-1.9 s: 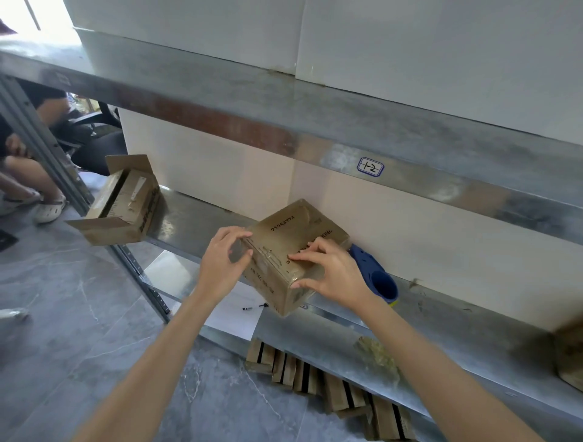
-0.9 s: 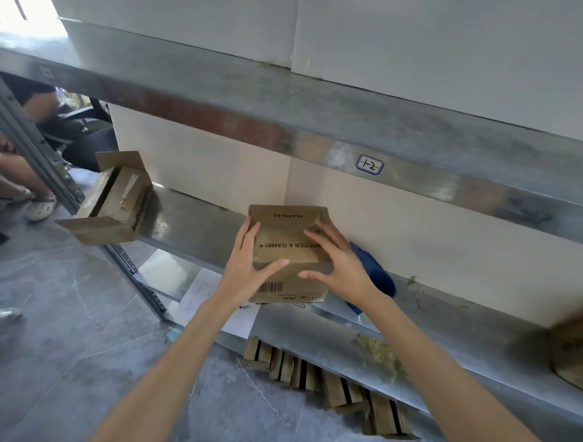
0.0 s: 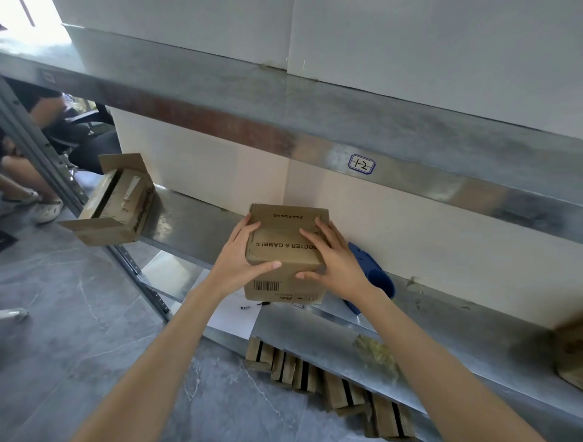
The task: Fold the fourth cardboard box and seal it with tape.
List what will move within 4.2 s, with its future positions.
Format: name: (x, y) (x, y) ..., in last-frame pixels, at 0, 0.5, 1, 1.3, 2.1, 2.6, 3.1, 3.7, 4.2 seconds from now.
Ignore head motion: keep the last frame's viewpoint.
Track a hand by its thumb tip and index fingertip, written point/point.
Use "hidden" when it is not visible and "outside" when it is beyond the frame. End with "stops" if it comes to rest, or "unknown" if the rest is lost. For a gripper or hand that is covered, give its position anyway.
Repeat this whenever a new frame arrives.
cube-shaped Procter & Gamble cardboard box: (287, 253) (287, 256) (301, 265) (308, 267) (319, 265) (319, 262) (358, 238) (489, 290) (479, 310)
left hand: (281, 262)/(260, 221) (273, 232)/(256, 205) (277, 231)/(267, 200) (277, 232)/(266, 200) (257, 259)/(255, 216) (264, 262)/(262, 221) (302, 229)/(302, 182) (441, 261)/(444, 218) (507, 306)/(484, 261)
right hand: (296, 273)/(303, 228) (308, 224)/(313, 218) (298, 232)/(311, 211) (298, 232)/(310, 213) (307, 251)/(327, 232) (284, 273)/(319, 238) (325, 245)/(370, 215) (534, 317)/outside outside

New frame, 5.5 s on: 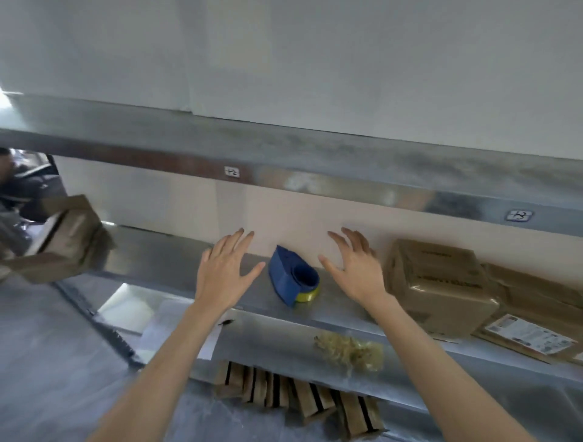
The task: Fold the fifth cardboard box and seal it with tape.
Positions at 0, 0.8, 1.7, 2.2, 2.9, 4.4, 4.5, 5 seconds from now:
small cardboard box with white labels: (62, 241) (62, 241) (55, 234) (78, 257) (156, 253) (206, 259) stops
left hand: (262, 261)/(250, 233) (78, 251)/(62, 228) (41, 262)/(32, 254) (29, 274)/(22, 256) (117, 253)/(115, 228) (175, 260)/(173, 230) (173, 263)/(173, 230) (172, 268)/(175, 229)
right hand: (321, 255)/(331, 233) (127, 233)/(138, 213) (61, 242)/(69, 225) (102, 234)/(106, 218) (174, 246)/(186, 236) (226, 259)/(229, 245) (224, 256)/(228, 243) (231, 243)/(238, 232)

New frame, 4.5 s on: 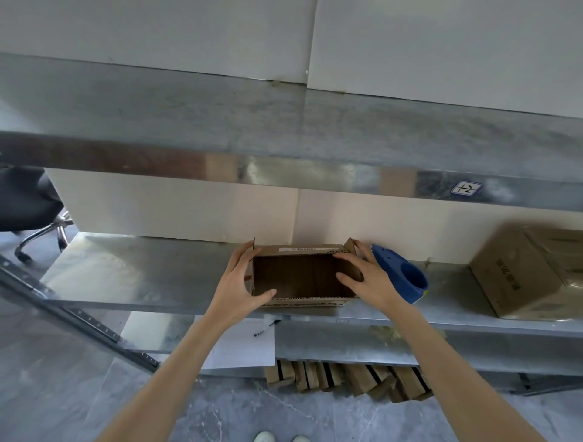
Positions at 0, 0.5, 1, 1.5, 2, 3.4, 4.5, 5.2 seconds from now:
small cardboard box with white labels: (302, 276) (305, 272) (302, 279) (303, 278) (312, 276) (318, 276) (307, 282) (310, 286)
blue tape dispenser: (401, 274) (401, 274) (401, 274) (401, 274) (401, 274) (388, 276) (323, 264) (312, 271)
left hand: (276, 290)/(263, 247) (280, 298)/(264, 245) (281, 287)/(269, 259) (272, 286)/(272, 253) (289, 284)/(286, 265) (292, 285)/(287, 264) (294, 285)/(281, 259) (272, 250)/(285, 241)
right hand: (337, 273)/(333, 254) (338, 255)/(337, 238) (329, 258)/(330, 241) (334, 278)/(339, 245) (334, 282)/(330, 263) (382, 285)/(385, 242) (314, 271)/(308, 256) (308, 282)/(301, 265)

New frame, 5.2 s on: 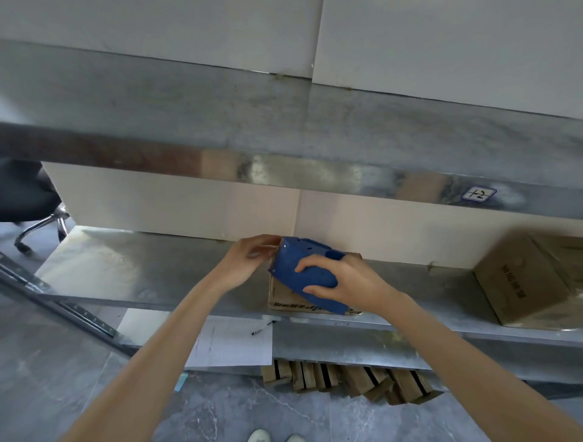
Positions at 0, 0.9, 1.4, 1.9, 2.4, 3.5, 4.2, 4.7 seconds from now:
blue tape dispenser: (312, 273) (318, 274) (351, 269) (352, 274) (350, 276) (365, 272) (357, 268) (357, 265)
left hand: (271, 251)/(285, 242) (269, 257)/(283, 255) (276, 251)/(289, 247) (260, 251)/(266, 247) (244, 253)/(249, 247) (277, 274)/(254, 256) (275, 276)/(253, 264) (277, 280)/(258, 263)
right hand: (307, 285)/(300, 268) (312, 292)/(302, 263) (334, 284)/(320, 260) (338, 289)/(323, 266) (343, 293)/(326, 269) (348, 285)/(335, 259) (337, 276)/(326, 259) (339, 272)/(327, 256)

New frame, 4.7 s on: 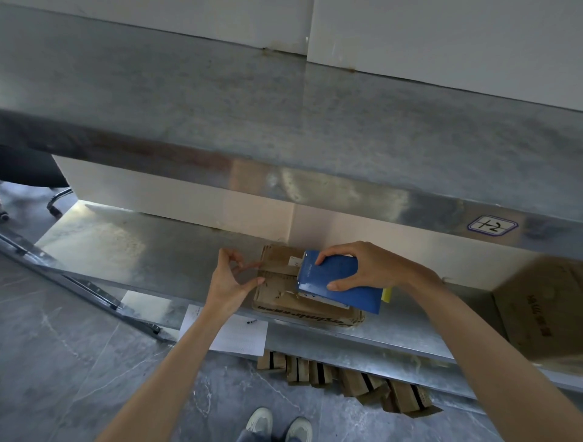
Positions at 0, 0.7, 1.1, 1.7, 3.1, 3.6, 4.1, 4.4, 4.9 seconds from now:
blue tape dispenser: (342, 282) (343, 279) (343, 278) (342, 280) (344, 284) (386, 284) (402, 287) (402, 282) (406, 281)
left hand: (263, 280)/(244, 260) (261, 282)/(242, 267) (251, 261)/(244, 266) (255, 268)/(247, 271) (281, 261)/(285, 251) stops
right hand: (327, 283)/(317, 263) (324, 280)/(314, 266) (323, 277)/(314, 265) (323, 282)/(312, 267) (327, 283)/(317, 269) (372, 280)/(357, 268) (396, 286)/(377, 269) (399, 284)/(380, 263) (402, 286)/(382, 262)

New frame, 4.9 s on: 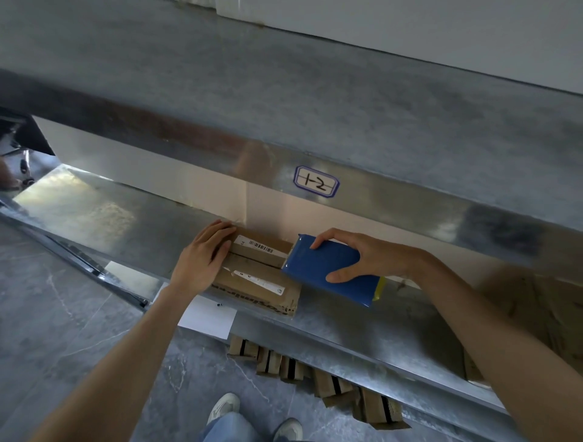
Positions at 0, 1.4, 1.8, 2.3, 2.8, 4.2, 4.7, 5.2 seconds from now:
small cardboard box with white labels: (258, 272) (259, 270) (259, 270) (257, 270) (247, 269) (235, 262) stops
blue tape dispenser: (332, 270) (356, 291) (345, 286) (336, 291) (332, 281) (321, 279) stops
left hand: (225, 239)/(233, 227) (225, 240)/(233, 230) (227, 241)/(233, 230) (231, 244)/(235, 231) (225, 242)/(230, 230) (226, 253)/(232, 230) (229, 273)/(243, 244) (225, 252)/(233, 229)
right hand: (325, 275)/(312, 248) (346, 298)/(331, 274) (329, 294)/(316, 273) (315, 298)/(309, 275) (318, 294)/(323, 262) (263, 262)/(274, 240) (249, 275)/(248, 252) (265, 260)/(270, 243)

